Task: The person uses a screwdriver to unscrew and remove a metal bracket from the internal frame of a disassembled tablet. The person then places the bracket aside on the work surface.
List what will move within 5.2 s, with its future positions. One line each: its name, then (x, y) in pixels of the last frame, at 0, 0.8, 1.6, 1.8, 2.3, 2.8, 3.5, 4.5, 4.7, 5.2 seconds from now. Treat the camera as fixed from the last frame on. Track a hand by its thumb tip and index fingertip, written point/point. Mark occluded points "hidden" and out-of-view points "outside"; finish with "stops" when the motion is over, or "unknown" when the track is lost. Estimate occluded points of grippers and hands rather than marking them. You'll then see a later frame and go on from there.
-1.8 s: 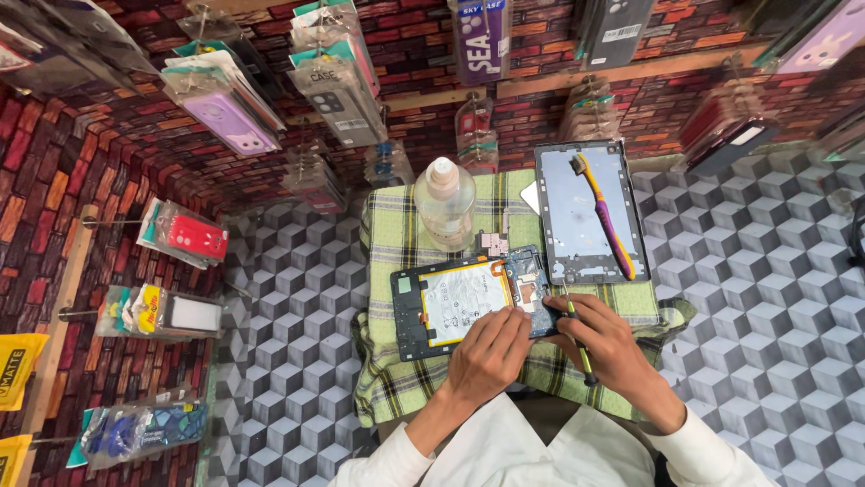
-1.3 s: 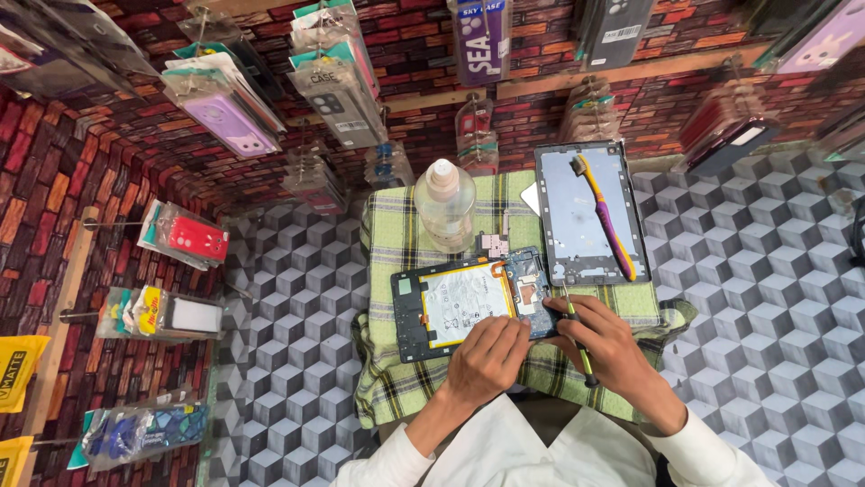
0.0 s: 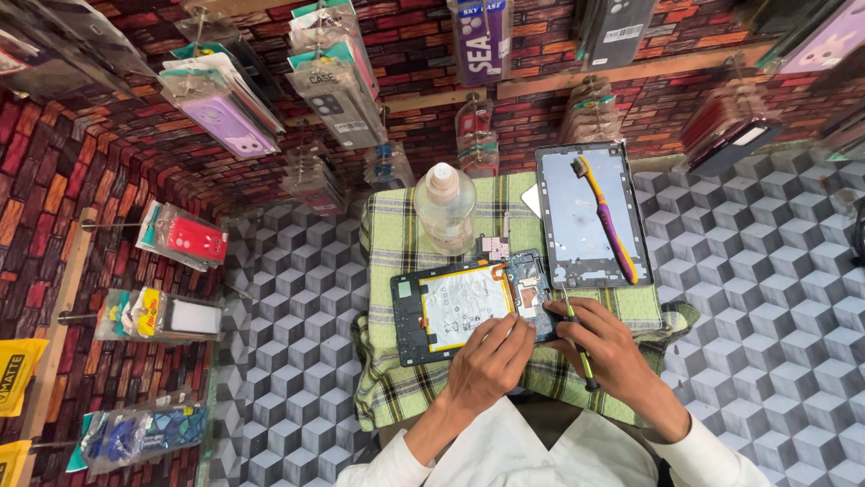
green and black precision screwdriver: (578, 342) (578, 342) (576, 342) (575, 341) (550, 296) (543, 295) (537, 296) (535, 291) (534, 293) (551, 285)
left hand: (519, 345)/(526, 327) (520, 342)/(526, 327) (523, 338)/(527, 307) stops
right hand: (553, 347)/(562, 332) (555, 345)/(562, 330) (556, 346)/(561, 330) (552, 347)/(559, 328) (533, 295)/(536, 281) (537, 298)/(530, 278) (535, 299)/(520, 280) (527, 297)/(518, 280) (531, 300)/(517, 279) (539, 289)/(534, 274)

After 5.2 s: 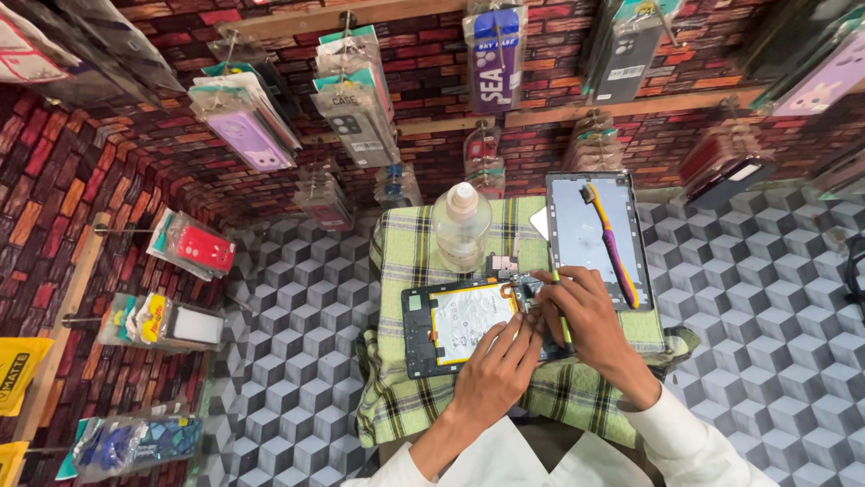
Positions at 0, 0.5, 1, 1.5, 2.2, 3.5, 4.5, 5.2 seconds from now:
green and black precision screwdriver: (560, 304) (624, 324) (610, 323) (594, 339) (581, 343) (578, 344) (574, 344) (571, 341)
right hand: (547, 308)/(544, 293) (593, 309)/(588, 293) (575, 325)/(575, 312) (574, 335)/(571, 322) (567, 342)/(562, 329) (563, 342)/(557, 327) stops

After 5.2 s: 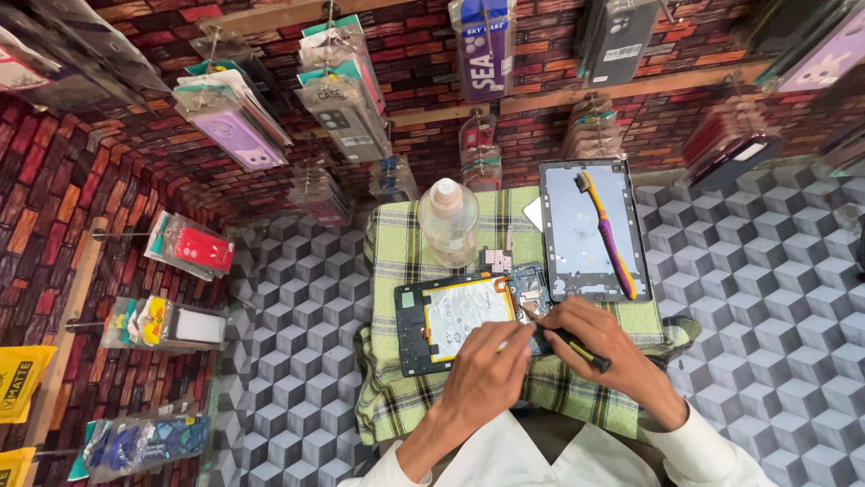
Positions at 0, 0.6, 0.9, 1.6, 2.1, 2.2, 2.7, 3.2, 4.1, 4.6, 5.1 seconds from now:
green and black precision screwdriver: (564, 337) (564, 334) (569, 329) (555, 302) (554, 302) (553, 303) stops
left hand: (528, 349)/(530, 326) (523, 317)/(502, 279) stops
right hand: (549, 338)/(548, 324) (546, 334)/(544, 321) (553, 326)/(550, 314) (541, 294)/(537, 285) (541, 296)/(536, 288) (541, 296)/(537, 287) (536, 301)/(538, 292) stops

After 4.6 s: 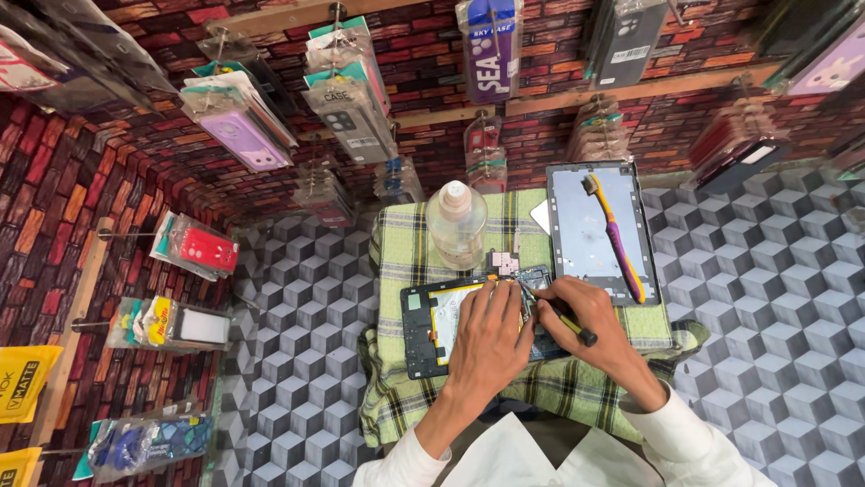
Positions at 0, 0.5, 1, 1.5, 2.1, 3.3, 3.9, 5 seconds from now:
right hand: (543, 306)/(542, 294) (543, 307)/(542, 295) (542, 309)/(541, 296) (542, 308)/(541, 296) (541, 310)/(542, 298) (547, 307)/(545, 296) (548, 311)/(551, 306) (551, 313)/(554, 309)

